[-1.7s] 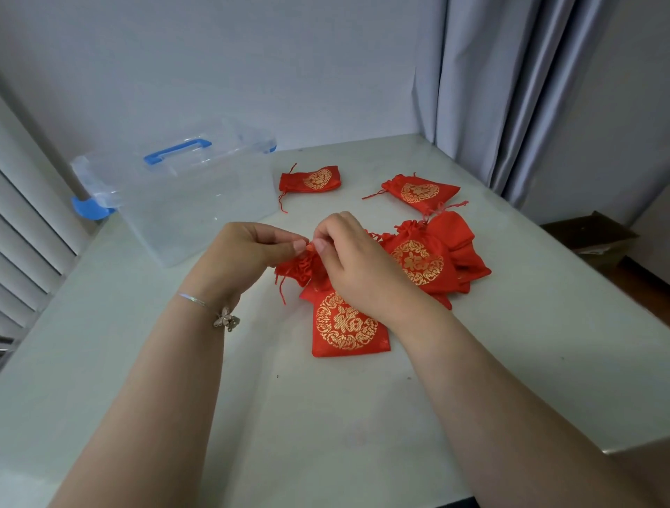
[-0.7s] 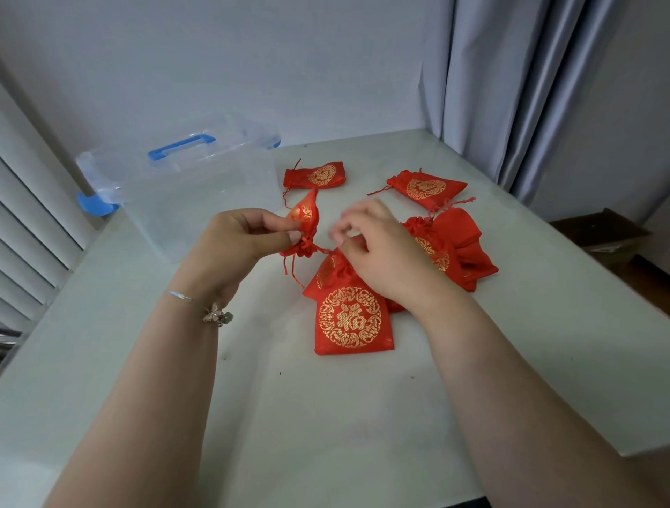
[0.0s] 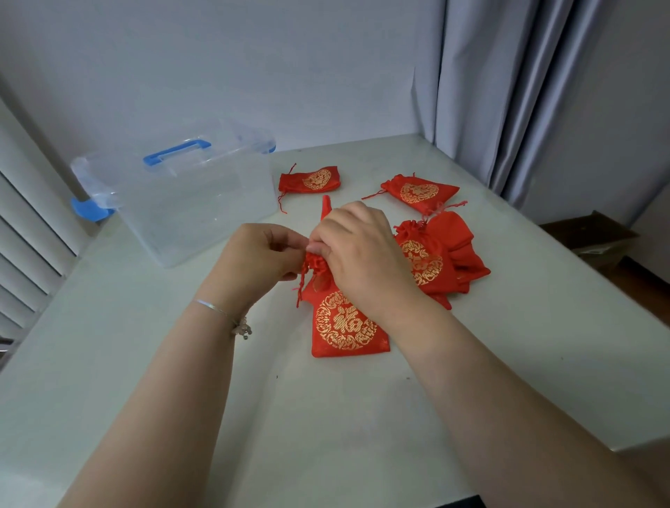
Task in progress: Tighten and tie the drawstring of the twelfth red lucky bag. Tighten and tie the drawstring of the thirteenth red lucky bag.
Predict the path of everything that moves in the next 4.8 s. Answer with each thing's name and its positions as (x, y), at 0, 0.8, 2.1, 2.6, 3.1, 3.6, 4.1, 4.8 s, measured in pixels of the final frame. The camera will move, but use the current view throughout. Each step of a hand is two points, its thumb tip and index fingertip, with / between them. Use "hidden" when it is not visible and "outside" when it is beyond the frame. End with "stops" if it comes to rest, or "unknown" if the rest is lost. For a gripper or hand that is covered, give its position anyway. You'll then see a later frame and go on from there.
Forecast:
red lucky bag with gold emblem: (317, 257) (344, 263) (323, 240) (291, 284) (276, 310) stops
red lucky bag with gold emblem: (420, 193) (420, 193) (420, 193) (420, 193) (418, 187) (363, 181) (273, 191) (307, 246)
left hand: (298, 256)/(315, 249) (329, 237)/(333, 235) (301, 214)/(301, 220) (313, 248)/(298, 224) (310, 238)/(305, 229) (297, 227)/(301, 230) (250, 186)/(276, 195) (286, 193)/(302, 205)
right hand: (308, 239)/(317, 245) (338, 248)/(333, 244) (320, 230)/(329, 223) (330, 241)/(333, 241) (399, 217)/(403, 193) (370, 194)/(373, 199) (293, 256)/(274, 221) (326, 193)/(315, 207)

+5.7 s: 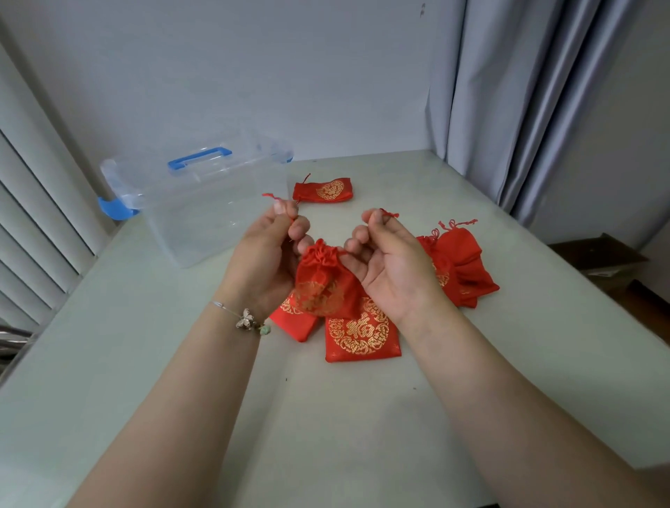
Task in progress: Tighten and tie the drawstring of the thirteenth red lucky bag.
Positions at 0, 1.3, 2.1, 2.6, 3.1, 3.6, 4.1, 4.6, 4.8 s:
red lucky bag with gold emblem: (325, 283) (333, 239) (329, 255) (333, 257) (332, 263) (321, 266) (320, 269) (346, 274) (350, 271)
left hand: (290, 199)/(296, 212) (336, 226)/(337, 225) (331, 252)/(337, 251) (340, 256)/(343, 262) (335, 252)/(338, 259) (329, 251)/(329, 259) (329, 258)/(319, 252) (332, 265)/(345, 256) (339, 262)/(345, 257)
right hand: (371, 210)/(364, 215) (340, 228)/(345, 236) (338, 241)/(340, 247) (354, 233)/(355, 240) (354, 236)/(353, 245) (341, 247)/(345, 259) (347, 245)/(344, 250) (347, 259)/(344, 247) (350, 254)/(350, 248)

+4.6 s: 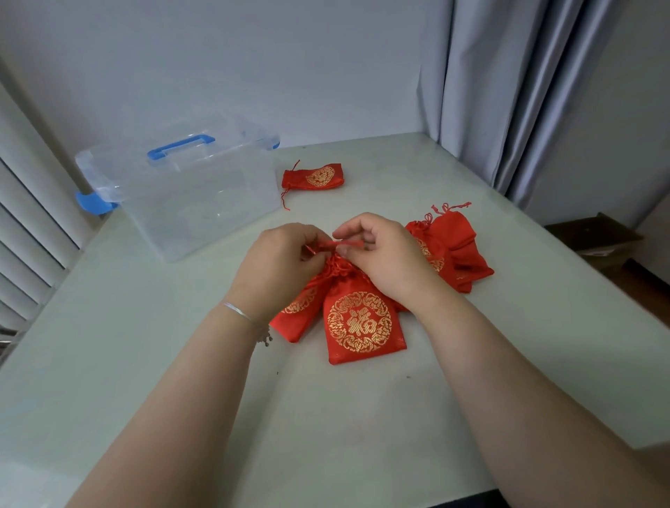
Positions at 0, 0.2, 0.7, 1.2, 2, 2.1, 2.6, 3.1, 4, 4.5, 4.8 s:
red lucky bag with gold emblem: (334, 264) (338, 261) (341, 263) (342, 262) (334, 255) (333, 258) (315, 265) (315, 281) (310, 274) (318, 272) (327, 270)
left hand: (321, 254)/(335, 245) (327, 251)/(335, 246) (328, 246)/(337, 239) (330, 235)/(338, 234) (321, 228)/(323, 233) (325, 230)/(327, 238) (317, 204)/(320, 233) (327, 263)/(325, 256) (317, 249)/(318, 245) (331, 256)/(326, 250) (318, 257)/(324, 253)
right hand: (336, 248)/(333, 235) (339, 242)/(339, 236) (341, 249)/(322, 238) (344, 245)/(338, 240) (349, 234)/(346, 235) (348, 240)/(346, 239) (337, 238)/(338, 243) (326, 250)/(323, 247) (325, 248)/(328, 253) (333, 253)/(324, 256) (332, 246)/(330, 255)

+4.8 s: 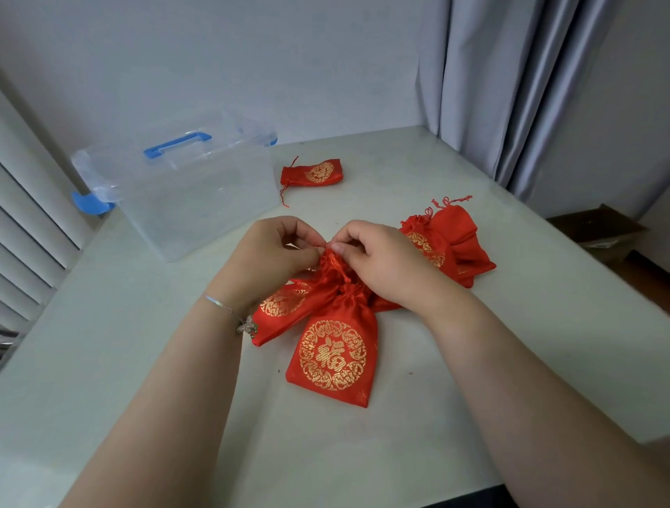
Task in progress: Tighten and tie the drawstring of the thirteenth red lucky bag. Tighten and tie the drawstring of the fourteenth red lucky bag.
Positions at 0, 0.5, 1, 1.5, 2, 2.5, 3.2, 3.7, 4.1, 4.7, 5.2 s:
red lucky bag with gold emblem: (327, 267) (328, 263) (332, 268) (331, 259) (312, 250) (339, 293) stops
red lucky bag with gold emblem: (313, 174) (313, 174) (313, 174) (313, 174) (313, 174) (313, 174) (309, 173) (290, 179) (242, 217) (303, 223) (297, 240)
left hand: (318, 254)/(323, 249) (328, 233)/(336, 227) (341, 234)/(346, 226) (318, 228)/(326, 232) (296, 195)/(310, 196) (273, 206)/(281, 207) (258, 222)/(267, 221) (266, 223)/(277, 224) (248, 202)/(269, 222) (283, 208)/(291, 198) (274, 199)/(296, 207)
right hand: (331, 243)/(330, 251) (338, 230)/(333, 236) (348, 248)/(344, 247) (350, 236)/(352, 243) (319, 244)/(323, 215) (342, 209)/(353, 196) (314, 198)/(319, 188) (295, 190)/(306, 202) (267, 253)/(258, 240) (327, 181)/(317, 185) (322, 203)/(315, 188)

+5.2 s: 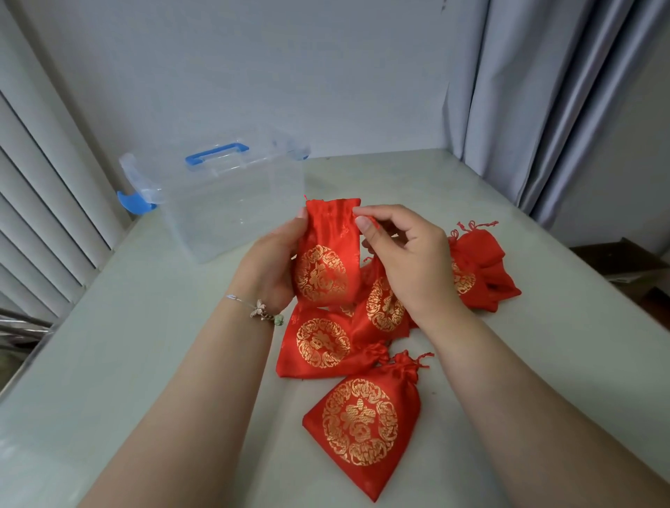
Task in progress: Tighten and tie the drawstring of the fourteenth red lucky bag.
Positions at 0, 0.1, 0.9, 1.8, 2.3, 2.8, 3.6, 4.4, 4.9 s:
red lucky bag with gold emblem: (330, 252) (327, 252) (323, 250) (342, 251) (345, 265) (343, 284) (345, 277) (344, 311) (337, 295)
left hand: (311, 211)/(330, 221) (307, 209)/(318, 211) (292, 212)/(304, 213) (292, 215)/(292, 216) (278, 219)/(281, 219) (315, 195)/(323, 199) (336, 227)/(334, 227) (373, 286)/(374, 294) (353, 255)/(353, 267)
right hand: (361, 219)/(355, 205) (361, 217)/(355, 204) (333, 242)/(341, 196) (412, 202)/(406, 203) (431, 195)/(428, 207) (348, 236)/(350, 241) (376, 207)/(363, 201) (361, 218)/(342, 220) (338, 250)/(337, 248)

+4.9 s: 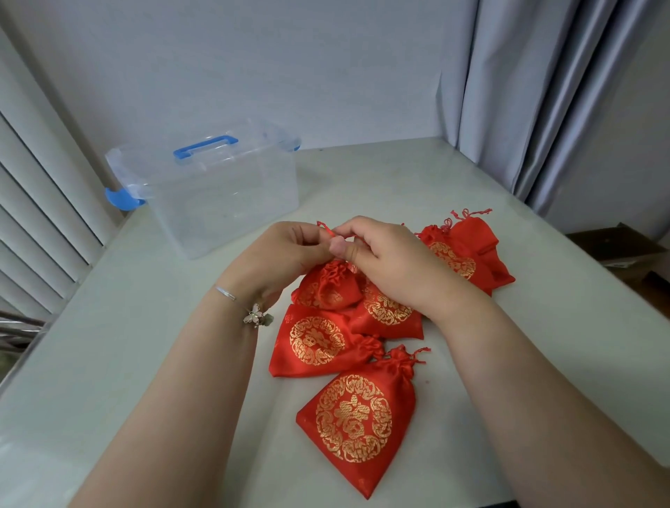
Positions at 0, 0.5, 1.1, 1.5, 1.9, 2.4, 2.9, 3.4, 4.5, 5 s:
red lucky bag with gold emblem: (328, 287) (331, 271) (331, 276) (339, 267) (349, 271) (346, 262) (336, 264) (318, 285) (314, 300) (318, 307)
left hand: (343, 246)/(344, 259) (338, 237)/(337, 232) (332, 243)/(329, 233) (331, 241)/(340, 233) (331, 245)/(346, 239) (338, 224)/(346, 200) (341, 218)/(341, 219) (331, 232)/(316, 234) (314, 272)/(320, 267) (329, 292)/(335, 290)
right hand: (328, 241)/(327, 239) (348, 218)/(359, 246) (340, 230)/(358, 248) (357, 215)/(343, 225) (353, 247)/(350, 242) (362, 231)/(359, 236) (349, 231)/(340, 236) (334, 252)/(337, 250) (324, 267)/(321, 260) (326, 273)/(320, 272)

